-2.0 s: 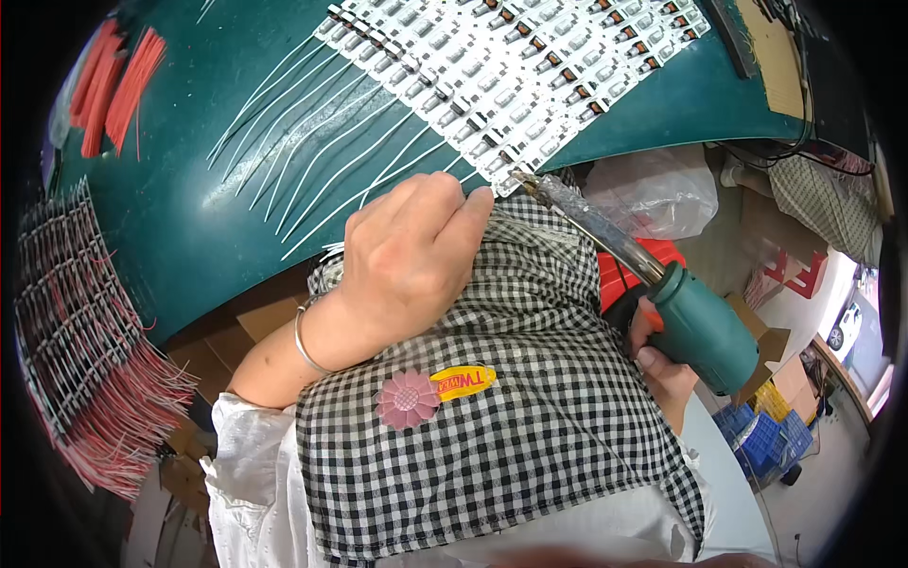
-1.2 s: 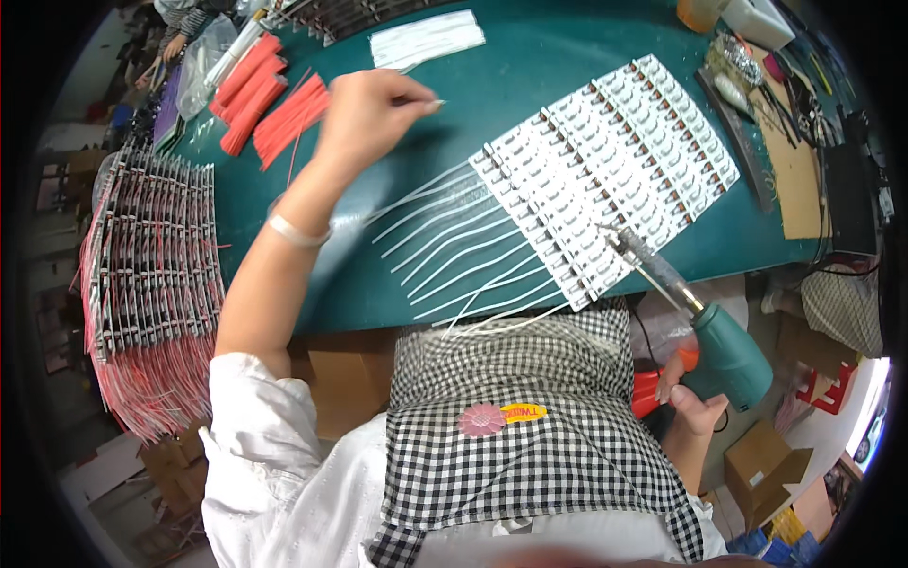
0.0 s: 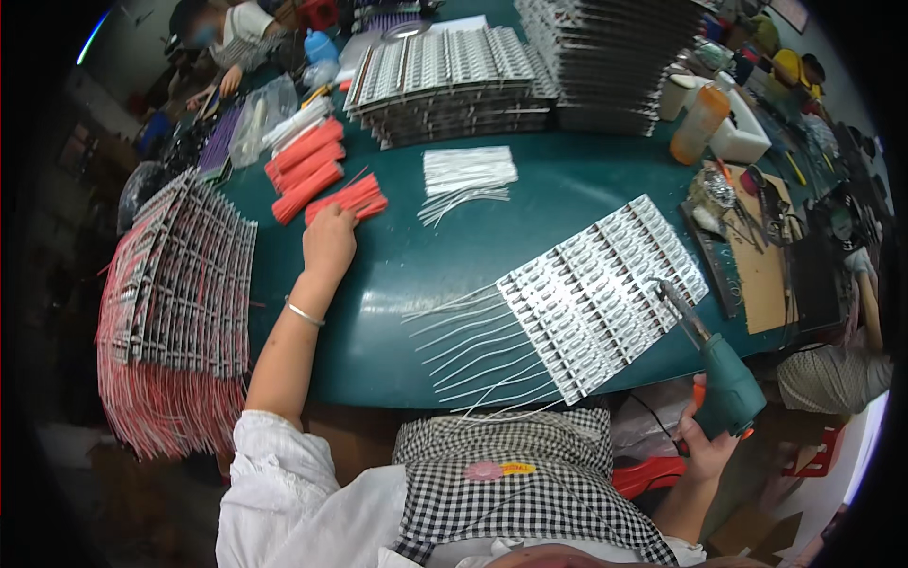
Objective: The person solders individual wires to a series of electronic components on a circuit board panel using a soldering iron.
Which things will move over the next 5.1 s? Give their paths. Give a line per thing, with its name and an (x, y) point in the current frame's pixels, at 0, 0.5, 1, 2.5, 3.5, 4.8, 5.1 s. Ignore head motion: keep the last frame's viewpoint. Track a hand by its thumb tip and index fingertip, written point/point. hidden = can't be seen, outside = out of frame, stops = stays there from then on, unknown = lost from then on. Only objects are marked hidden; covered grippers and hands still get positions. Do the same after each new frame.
green soldering gun: (724, 372) (706, 354) (682, 309) (635, 379) (647, 362) (622, 379) (631, 379)
small bunch of red wires: hidden (364, 213) (527, 349) (408, 303) (412, 304) stops
left hand: (355, 219)/(351, 221) (350, 214)/(346, 211) (536, 344)/(546, 349) (490, 297)/(499, 290) (490, 299)/(499, 293) (502, 305)/(510, 297) (503, 305)/(510, 298)
right hand: (688, 420)/(716, 374) (666, 405)/(683, 357) (636, 366)/(645, 306) (589, 431)/(600, 385) (594, 421)/(608, 373) (587, 432)/(593, 395) (588, 439)/(596, 390)

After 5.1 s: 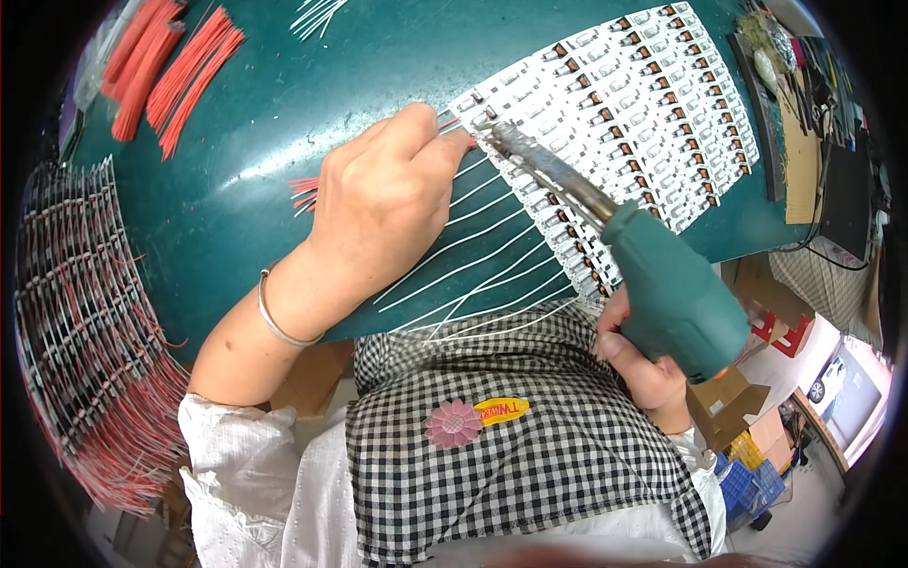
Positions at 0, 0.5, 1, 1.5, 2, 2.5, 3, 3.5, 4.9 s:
green soldering gun: (663, 273) (687, 284) (666, 286) (654, 285) (682, 289) (684, 285) (694, 304) (662, 307) (676, 312)
small bunch of red wires: (305, 193) (303, 197) (310, 208) (311, 202) (312, 201) (313, 201) (311, 205) (325, 216) (320, 222)
left hand: (454, 149)/(465, 138) (442, 158)/(454, 145) (458, 162)/(472, 152) (461, 161)/(478, 152) (461, 160)/(478, 150) (459, 157)/(480, 150) (454, 159)/(471, 152) (463, 173)/(484, 167) (464, 188)/(486, 182)
right hand: (599, 349)/(613, 283) (611, 354)/(629, 280) (607, 349)/(620, 287) (605, 352)/(611, 310) (613, 357)/(631, 290) (608, 350)/(624, 285) (619, 366)/(643, 298) (603, 365)/(616, 306) (610, 373)/(626, 311)

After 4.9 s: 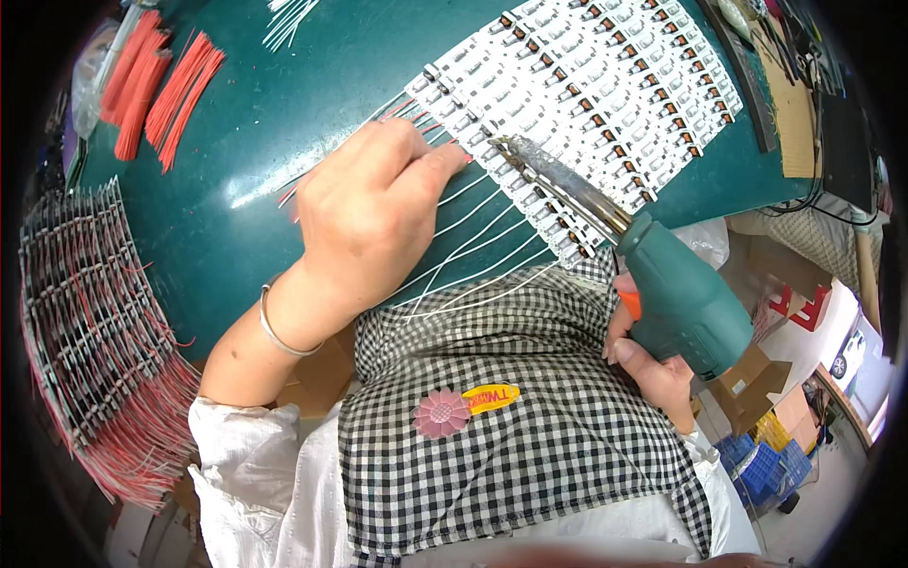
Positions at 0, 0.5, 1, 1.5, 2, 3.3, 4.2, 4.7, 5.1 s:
green soldering gun: (672, 275) (646, 276) (672, 280) (668, 296) (644, 295) (656, 301) (655, 306) (682, 306) (687, 315)
small bunch of red wires: (297, 210) (307, 216) (317, 222) (324, 230) (332, 242) (344, 262) stops
right hand: (609, 346)/(618, 278) (602, 336)/(604, 294) (604, 344)/(614, 275) (611, 353)/(620, 290) (603, 342)/(603, 326) (605, 356)/(611, 315) (605, 351)/(605, 311) (622, 355)/(631, 299) (622, 364)/(631, 341)

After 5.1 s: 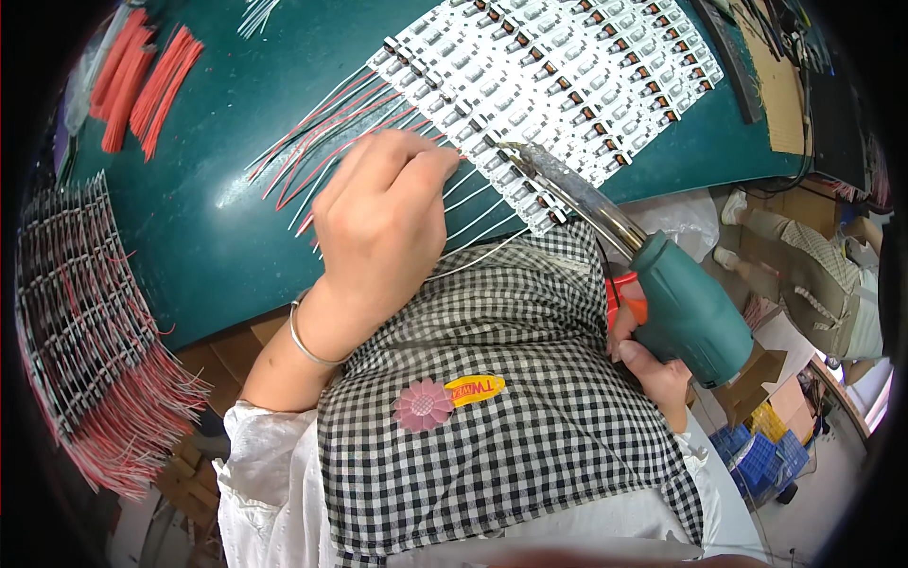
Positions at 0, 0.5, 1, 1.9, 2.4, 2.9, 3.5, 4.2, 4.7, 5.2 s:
green soldering gun: (678, 293) (659, 293) (652, 294) (671, 305) (662, 308) (737, 271) (806, 54) (845, 182) (770, 229) (704, 212)
small bunch of red wires: (315, 239) (468, 166) (468, 163) (480, 180) (482, 181) hidden hidden hidden hidden hidden
left hand: (431, 170)/(451, 158) (445, 178)/(462, 171) (443, 175)/(460, 165) (451, 191)/(469, 183) (461, 196)/(470, 191) (455, 195)/(469, 183) (347, 254)/(352, 248) (185, 74)/(175, 78) (159, 76)/(155, 75) (496, 220)/(503, 221)
right hand: (611, 347)/(619, 321) (596, 342)/(599, 325) (598, 343)/(598, 326) (613, 357)/(618, 338) (600, 351)/(605, 315) (670, 326)/(687, 254) (770, 59)/(777, 55) (772, 198)/(803, 150) (698, 266)/(745, 202) (613, 274)/(638, 164)

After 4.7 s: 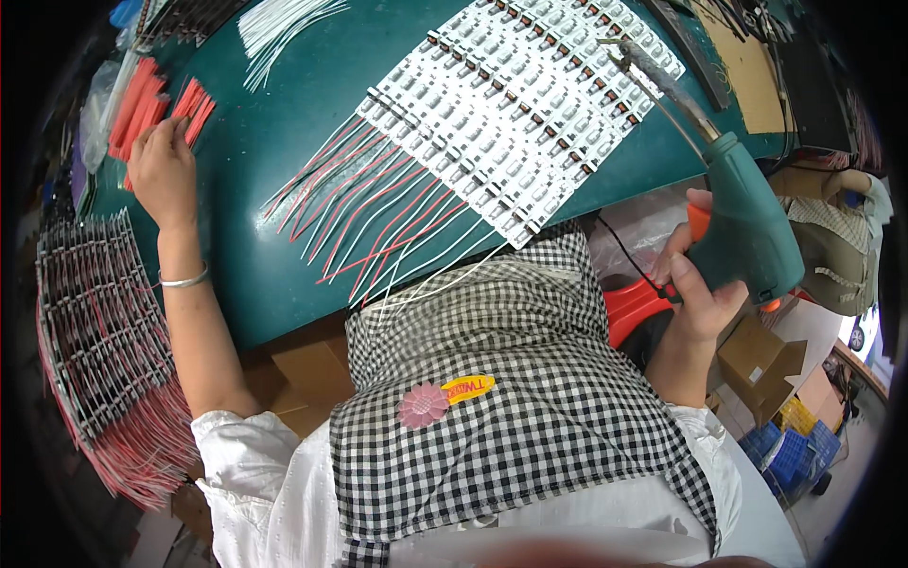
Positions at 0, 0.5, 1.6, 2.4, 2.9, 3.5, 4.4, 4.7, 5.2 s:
green soldering gun: (743, 206) (660, 196) (645, 304) (663, 310) (659, 318) (647, 329) (671, 329) (663, 333) (651, 343)
small bunch of red wires: hidden (494, 225) (345, 270) (346, 273) (352, 280) (358, 278) (494, 236) (494, 233) (374, 279)
left hand: (181, 119)/(178, 118) (479, 233)/(487, 233) (453, 219)/(466, 210) (450, 229)/(466, 214) (456, 235)/(472, 225) (465, 233)/(476, 223) (466, 244)/(485, 233) (470, 245)/(489, 234) (479, 243)/(488, 236)
right hand: (677, 254)/(715, 185) (585, 267)/(590, 164) (600, 354)/(602, 341) (611, 362)/(614, 304) (614, 371)/(617, 325) (603, 363)/(605, 344) (627, 376)/(632, 322) (612, 371)/(618, 342) (614, 365)/(617, 336)

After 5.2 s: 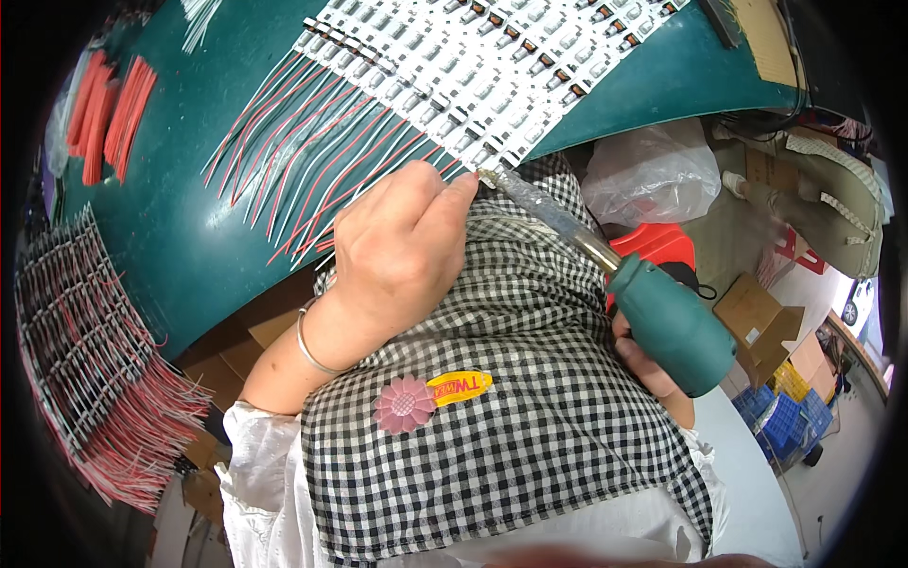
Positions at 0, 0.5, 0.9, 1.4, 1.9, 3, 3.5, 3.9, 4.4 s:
green soldering gun: (661, 308) (688, 299) (688, 302) (675, 301) (691, 293) (684, 292) (712, 282) (733, 267) (752, 237)
white circuit board panel: (491, 53) (491, 53) (491, 53) (491, 53) (491, 53) (491, 53) (491, 53) (491, 53) (490, 13)
small bunch of red wires: (326, 247) (320, 258) (334, 254) (336, 254) (340, 263) (334, 267) (333, 268) hidden hidden
left hand: (454, 193)/(465, 183) (453, 189)/(458, 183) (461, 209)/(477, 195) (467, 208)/(478, 198) (470, 209)/(478, 198) (459, 202)/(479, 192) (458, 204)/(478, 193) (365, 266)/(389, 247) (464, 156)/(475, 141)
right hand: (619, 332)/(623, 300) (632, 344)/(647, 281) (636, 348)/(652, 293) (635, 346)/(643, 302) (641, 349)/(652, 289) (635, 337)/(651, 286) (656, 341)/(657, 269) (679, 324)/(682, 250) (689, 306)/(697, 220)

